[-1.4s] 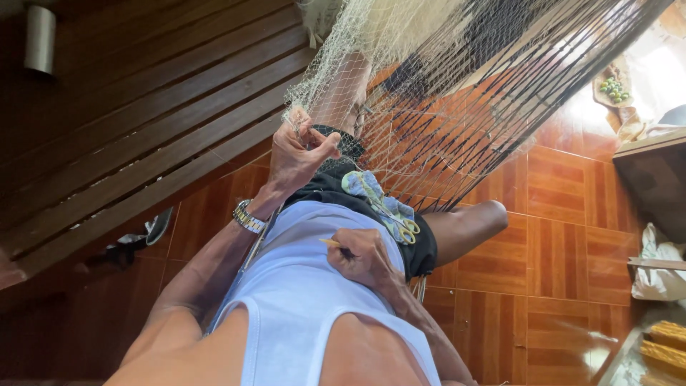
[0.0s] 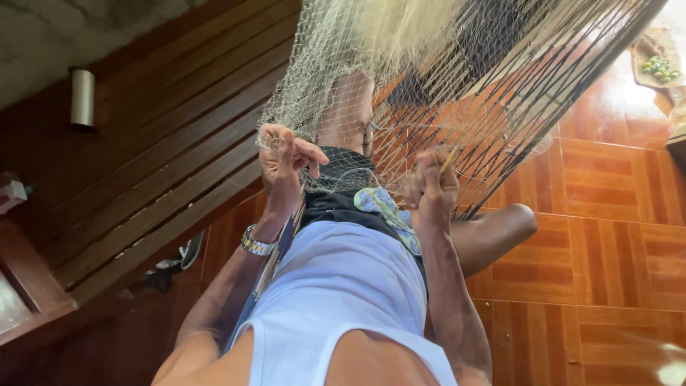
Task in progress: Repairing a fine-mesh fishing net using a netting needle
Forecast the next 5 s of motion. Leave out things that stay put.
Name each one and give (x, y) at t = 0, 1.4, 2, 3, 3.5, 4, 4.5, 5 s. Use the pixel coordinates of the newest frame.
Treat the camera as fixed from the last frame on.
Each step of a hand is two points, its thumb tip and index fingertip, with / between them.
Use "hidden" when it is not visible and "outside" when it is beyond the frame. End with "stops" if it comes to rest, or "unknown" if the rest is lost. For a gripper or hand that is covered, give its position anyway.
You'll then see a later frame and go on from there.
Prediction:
pale fine-mesh fishing net: (370, 70) (368, 73) (367, 75) (376, 76) (363, 68) (366, 76) (353, 80) (346, 79)
yellow wooden netting needle: (447, 162) (451, 172) (452, 173) (463, 177) (466, 174) (466, 179) (456, 185) (433, 215)
left hand: (281, 134)/(290, 138) (278, 124)/(289, 127) (279, 127)/(292, 131) (300, 134)/(304, 139) (304, 140)/(308, 144) (329, 155)/(325, 159) (315, 147)/(314, 153) (303, 135)/(309, 146)
right hand: (432, 158)/(419, 158) (439, 165)/(430, 166) (439, 167)/(432, 169) (447, 165)/(443, 164) (449, 162)/(446, 161) (454, 165)/(450, 165) (444, 176)/(438, 177) (407, 214)/(402, 213)

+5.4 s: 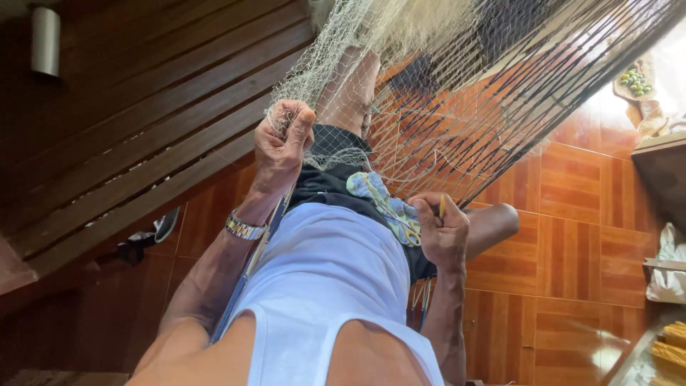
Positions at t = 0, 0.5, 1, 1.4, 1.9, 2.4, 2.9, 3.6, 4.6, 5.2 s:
pale fine-mesh fishing net: (370, 56) (364, 54) (364, 57) (366, 60) (362, 63) (351, 62) (348, 58) (385, 57) (381, 60) (374, 55)
yellow wooden netting needle: (442, 208) (431, 206) (427, 226) (415, 227) (365, 228) (359, 228) (359, 229) (413, 134) (430, 134) (422, 134)
left hand: (309, 112)/(314, 124) (310, 117)/(313, 129) (307, 124)/(314, 128) (330, 127)/(327, 126) (326, 130)/(326, 124) (308, 128)/(303, 128) (309, 129)/(302, 129) (333, 143)/(327, 144) (339, 118)/(342, 121) (323, 115)/(328, 114)
right hand: (416, 199)/(410, 200) (414, 204)/(407, 203) (404, 222)/(400, 219) (392, 223)/(389, 220) (354, 226)/(349, 221) (351, 226)/(344, 222) (346, 226)/(339, 220) (392, 134)/(378, 132) (420, 129)/(408, 136) (409, 135)/(398, 138)

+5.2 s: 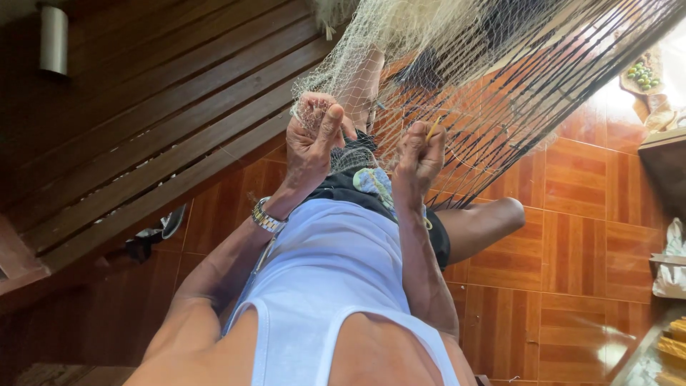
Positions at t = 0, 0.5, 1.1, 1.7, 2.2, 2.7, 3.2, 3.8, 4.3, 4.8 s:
pale fine-mesh fishing net: (386, 48) (385, 51) (396, 48) (380, 49) (371, 54) (370, 52) (362, 47) (362, 48) (383, 40) (385, 39)
yellow wooden netting needle: (433, 128) (428, 128) (415, 134) (420, 152) (417, 153) (416, 150) (437, 152) (482, 237) (445, 277) (328, 315)
left hand: (335, 109)/(340, 108) (337, 113)/(343, 115) (355, 111)/(359, 113) (340, 107)/(344, 101) (332, 107)/(336, 101) (327, 104)/(334, 102) (323, 105)/(328, 105) (319, 107)/(318, 108) (334, 126)/(319, 121) (361, 140)/(326, 120)
right hand: (421, 128)/(408, 133) (419, 126)/(408, 131) (402, 133)/(391, 135) (388, 158)/(393, 158) (385, 159)/(388, 161) (387, 157)/(390, 159) (406, 156)/(408, 150) (456, 239)/(456, 232) (440, 283)/(418, 291) (321, 321)/(306, 316)

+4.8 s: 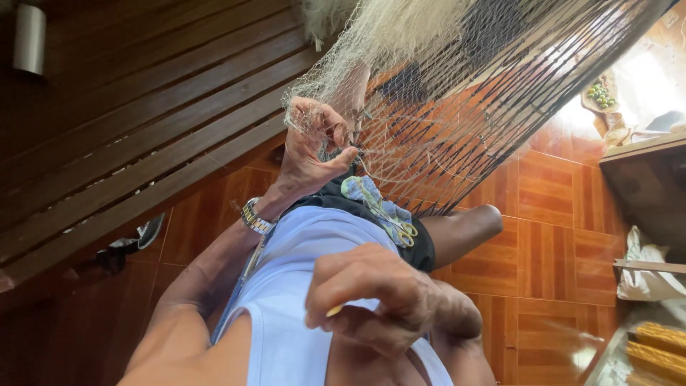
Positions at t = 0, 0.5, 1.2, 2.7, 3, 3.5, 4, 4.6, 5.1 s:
pale fine-mesh fishing net: (381, 51) (380, 54) (380, 36) (379, 33) (374, 33) stops
yellow wooden netting needle: (334, 311) (254, 299) (401, 170) (355, 115) (352, 115) (349, 124) (350, 121) (348, 131) (341, 136)
left hand: (356, 146)/(323, 126) (358, 152)/(337, 143) (324, 121)/(321, 124) (320, 122)/(311, 124) stops
right hand: (328, 318)/(313, 313) (257, 310)/(243, 300) (405, 176)/(368, 160) (384, 109)/(368, 104) (375, 108)/(363, 106) (373, 110)/(360, 112) (372, 106)/(361, 108) (382, 118)/(352, 115) (370, 126)/(347, 125)

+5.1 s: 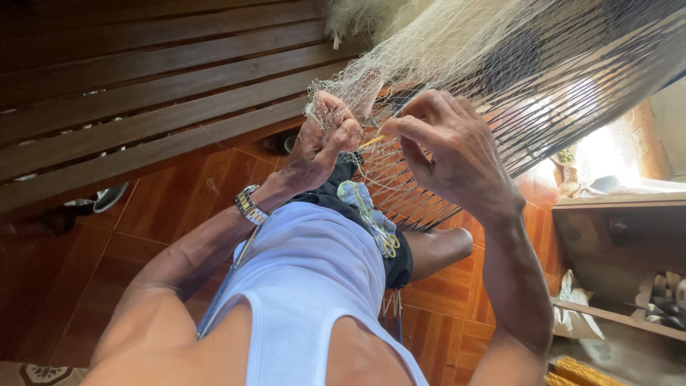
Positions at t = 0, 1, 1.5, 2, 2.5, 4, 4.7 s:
pale fine-mesh fishing net: (423, 48) (436, 42) (438, 65) (418, 65) (414, 67) (403, 66) (418, 78)
yellow wooden netting needle: (375, 140) (378, 143) (368, 166) (423, 254) (434, 213) (394, 209) (409, 173)
left hand: (349, 124)/(344, 125) (355, 137)/(366, 147) (361, 156)/(366, 142) (350, 144)/(356, 122) (350, 143)/(343, 117) (339, 120)/(338, 154) (364, 135)/(362, 158)
right hand: (405, 136)/(385, 131) (359, 163)/(357, 144) (333, 200)/(327, 191) (431, 287)/(411, 266) (434, 219)/(415, 200) (376, 199)/(370, 194) (382, 160)/(387, 152)

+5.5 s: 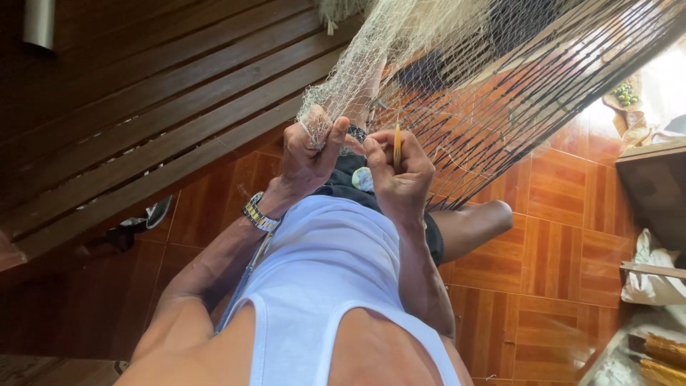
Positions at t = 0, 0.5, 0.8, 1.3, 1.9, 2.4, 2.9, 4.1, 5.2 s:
pale fine-mesh fishing net: (388, 51) (389, 51) (384, 52) (388, 52) (389, 52) (389, 50) (395, 52) (382, 49) (378, 91)
yellow wooden netting needle: (398, 146) (404, 168) (422, 203) (408, 219) (393, 237) (391, 233) (392, 231) (373, 214) (394, 195)
left hand: (348, 124)/(344, 147) (342, 120)/(342, 145) (339, 118)/(342, 146) (340, 119)/(345, 144) (341, 118)/(345, 141) (343, 116)/(344, 138) (342, 116)/(344, 134) (354, 119)/(351, 122) (381, 154)/(375, 133)
right hand: (370, 143)/(373, 139) (376, 167)/(384, 142) (394, 199)/(408, 168) (387, 205)/(377, 201) (372, 220)/(363, 215) (372, 216)/(364, 212) (376, 215)/(368, 213) (363, 207)/(350, 201) (412, 195)/(408, 186)

